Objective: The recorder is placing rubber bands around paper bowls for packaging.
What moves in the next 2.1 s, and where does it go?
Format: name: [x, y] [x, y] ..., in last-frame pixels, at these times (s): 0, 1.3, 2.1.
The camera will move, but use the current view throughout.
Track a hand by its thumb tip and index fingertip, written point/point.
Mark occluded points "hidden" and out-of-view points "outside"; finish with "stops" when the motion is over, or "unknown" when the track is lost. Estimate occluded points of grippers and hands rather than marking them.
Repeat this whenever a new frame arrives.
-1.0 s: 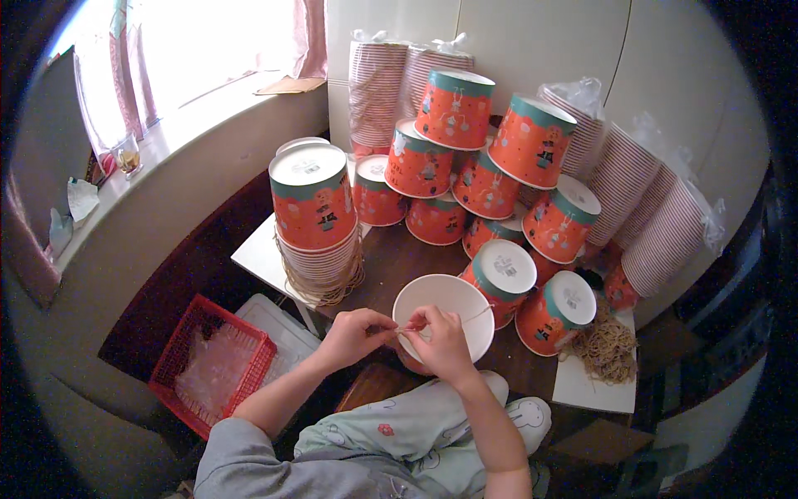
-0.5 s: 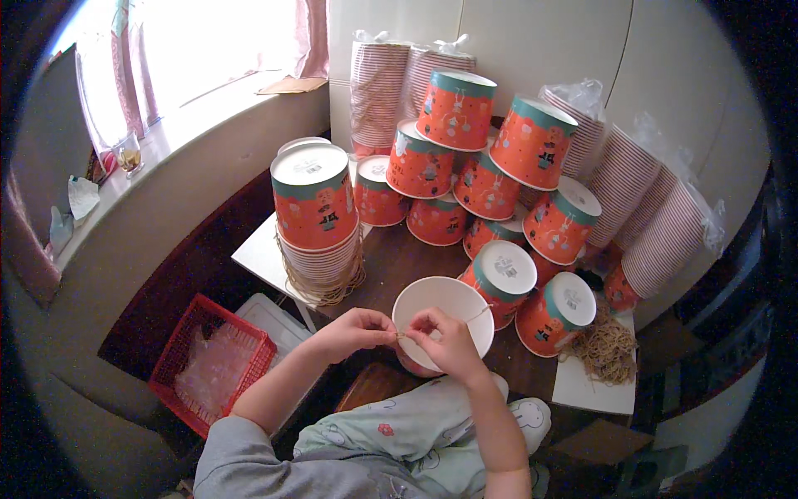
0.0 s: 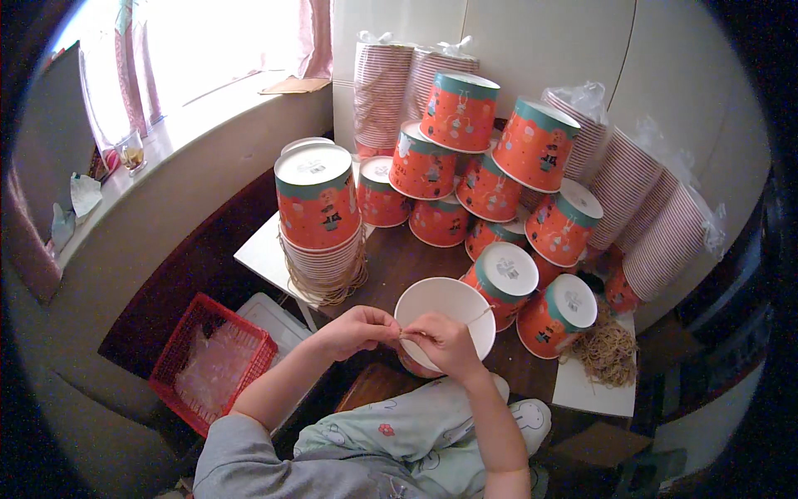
left hand: [396, 332]/[397, 334] [403, 325]/[400, 314] [407, 332]/[408, 331]
right hand: [409, 336]/[411, 330] [415, 329]/[416, 325] [420, 324]/[422, 321]

